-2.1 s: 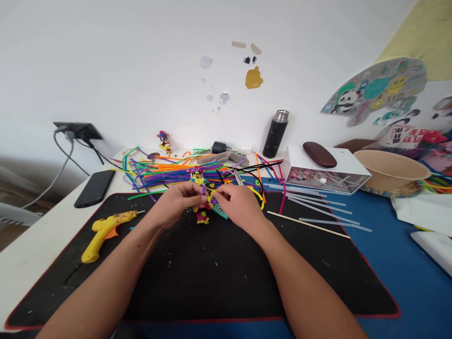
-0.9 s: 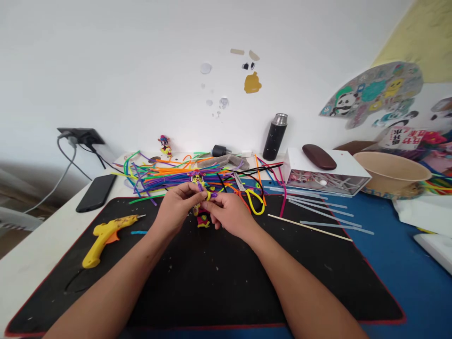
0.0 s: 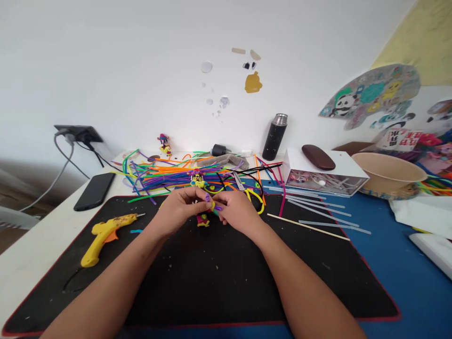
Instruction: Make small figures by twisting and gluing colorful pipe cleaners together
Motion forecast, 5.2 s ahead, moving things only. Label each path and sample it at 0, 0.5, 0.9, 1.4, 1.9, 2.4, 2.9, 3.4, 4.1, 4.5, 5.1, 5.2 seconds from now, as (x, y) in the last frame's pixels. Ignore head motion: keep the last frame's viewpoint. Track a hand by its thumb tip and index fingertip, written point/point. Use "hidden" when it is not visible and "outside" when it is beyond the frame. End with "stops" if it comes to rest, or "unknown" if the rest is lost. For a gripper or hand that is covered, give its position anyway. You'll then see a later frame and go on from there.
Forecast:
small purple and yellow pipe cleaner piece: (212, 203) (211, 200) (211, 200) (211, 201) (211, 200) (207, 197) (204, 193) stops
left hand: (214, 206)/(208, 203) (214, 201)/(206, 200) (213, 201)/(206, 199) (214, 201)/(207, 200) (211, 203)/(208, 202) (206, 198)/(204, 197) (205, 195)/(200, 195) (206, 193)/(198, 191) (202, 192)/(195, 191) (205, 192)/(201, 192) (206, 190)/(199, 197) (206, 190)/(199, 196)
right hand: (211, 203)/(208, 207) (213, 202)/(207, 206) (212, 203)/(205, 205) (212, 203)/(205, 206) (216, 198)/(214, 200) (214, 198)/(216, 202) (210, 198)/(211, 200) (205, 202)/(205, 213) (204, 197)/(202, 200) (207, 195)/(205, 201) (207, 196)/(203, 205) (207, 196)/(203, 206)

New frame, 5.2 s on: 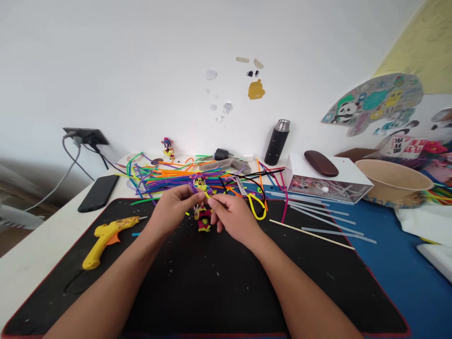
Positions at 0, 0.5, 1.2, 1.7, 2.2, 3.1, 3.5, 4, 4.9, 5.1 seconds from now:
small purple and yellow pipe cleaner piece: (205, 195) (204, 198) (204, 216) (204, 206) (206, 200) stops
left hand: (208, 194)/(201, 200) (207, 198)/(199, 206) (205, 218)/(198, 223) (203, 206)/(194, 214) (207, 200)/(203, 205) (213, 206)/(208, 205) (210, 201)/(206, 204) (210, 197)/(202, 205) (213, 200)/(206, 205) (211, 201)/(206, 205)
right hand: (209, 201)/(205, 210) (208, 202)/(211, 213) (209, 213)/(209, 220) (212, 205)/(212, 213) (208, 207)/(213, 222) (208, 208)/(209, 214) (208, 208)/(210, 215) (207, 207)/(208, 217) (205, 210)/(204, 216) (203, 208)/(203, 218)

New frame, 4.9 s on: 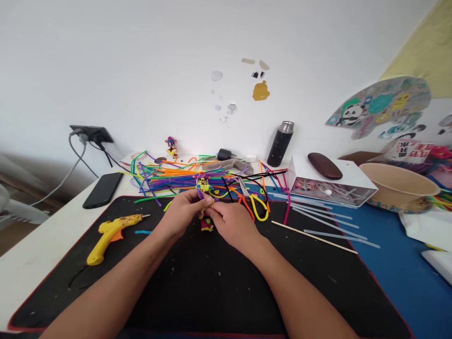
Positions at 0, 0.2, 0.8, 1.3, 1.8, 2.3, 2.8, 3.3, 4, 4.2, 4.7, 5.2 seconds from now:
small purple and yellow pipe cleaner piece: (211, 199) (211, 200) (207, 215) (206, 208) (206, 203) (211, 199) (209, 201) (212, 197) (211, 200) (210, 200) (208, 201) (207, 203)
left hand: (216, 200)/(209, 205) (214, 201)/(209, 205) (209, 216)/(200, 220) (204, 208)/(195, 213) (205, 199)/(196, 208) (210, 202)/(201, 208) (208, 200)/(201, 207) (210, 199)/(204, 206) (211, 200)/(205, 206) (213, 200)/(205, 206) (209, 200)/(203, 207) (208, 201)/(199, 209)
right hand: (208, 209)/(207, 215) (206, 208)/(205, 218) (211, 213)/(209, 215) (210, 209)/(209, 215) (210, 209)/(210, 216) (218, 197)/(215, 197) (213, 202)/(212, 206) (219, 195)/(217, 198) (213, 201)/(214, 204) (212, 202)/(214, 202) (208, 204)/(207, 202) (207, 207)/(206, 204)

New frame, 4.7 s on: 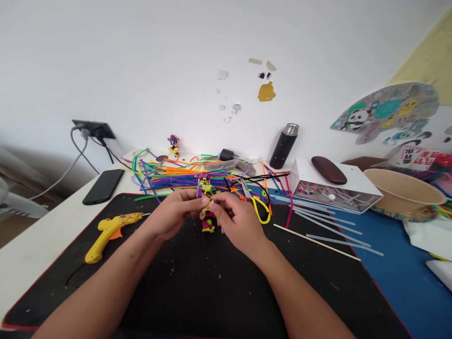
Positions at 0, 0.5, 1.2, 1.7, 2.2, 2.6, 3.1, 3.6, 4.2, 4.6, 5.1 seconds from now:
left hand: (212, 201)/(206, 207) (211, 202)/(202, 210) (210, 204)/(200, 212) (206, 199)/(197, 217) (212, 201)/(205, 207) (213, 202)/(208, 207) (214, 204)/(208, 209) (213, 202)/(207, 212) (205, 190)/(206, 203) (206, 193)/(202, 201) (206, 195)/(207, 200)
right hand: (211, 205)/(210, 203) (210, 208)/(209, 205) (210, 210)/(207, 213) (210, 209)/(208, 214) (211, 204)/(212, 207) (210, 202)/(214, 205) (211, 202)/(213, 203) (212, 201)/(217, 207) (217, 196)/(222, 204) (214, 199)/(217, 201) (212, 200)/(219, 205)

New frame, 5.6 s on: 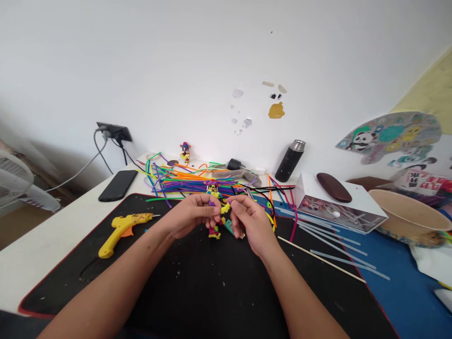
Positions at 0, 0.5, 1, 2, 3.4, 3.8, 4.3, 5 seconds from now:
left hand: (223, 210)/(219, 211) (229, 217)/(227, 214) (229, 216)/(227, 222) (226, 215)/(225, 221) (222, 214)/(223, 221) (221, 214)/(222, 220) (222, 211)/(223, 217) (221, 206)/(221, 211)
right hand: (231, 201)/(227, 204) (232, 200)/(233, 210) (231, 200)/(235, 213) (229, 201)/(235, 213) (224, 205)/(232, 215) stops

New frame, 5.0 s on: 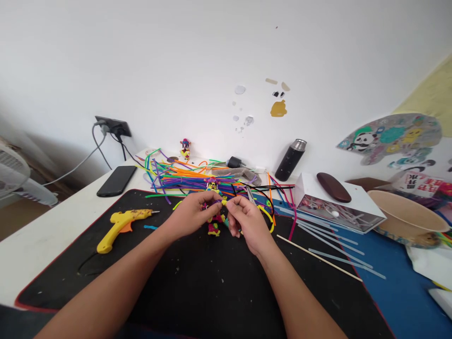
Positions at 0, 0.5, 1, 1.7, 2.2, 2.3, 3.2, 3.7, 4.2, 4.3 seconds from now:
small purple and yellow pipe cleaner piece: (223, 202) (223, 201) (227, 203) (225, 202) (226, 211) (225, 213) (224, 217) stops
left hand: (222, 204)/(222, 209) (222, 201)/(221, 203) (223, 207)/(225, 210) (221, 196)/(215, 203) (223, 210)/(219, 213) (224, 214)/(219, 217) (223, 211)/(213, 218) (222, 208)/(219, 215) (224, 214)/(212, 219) (224, 212)/(212, 218)

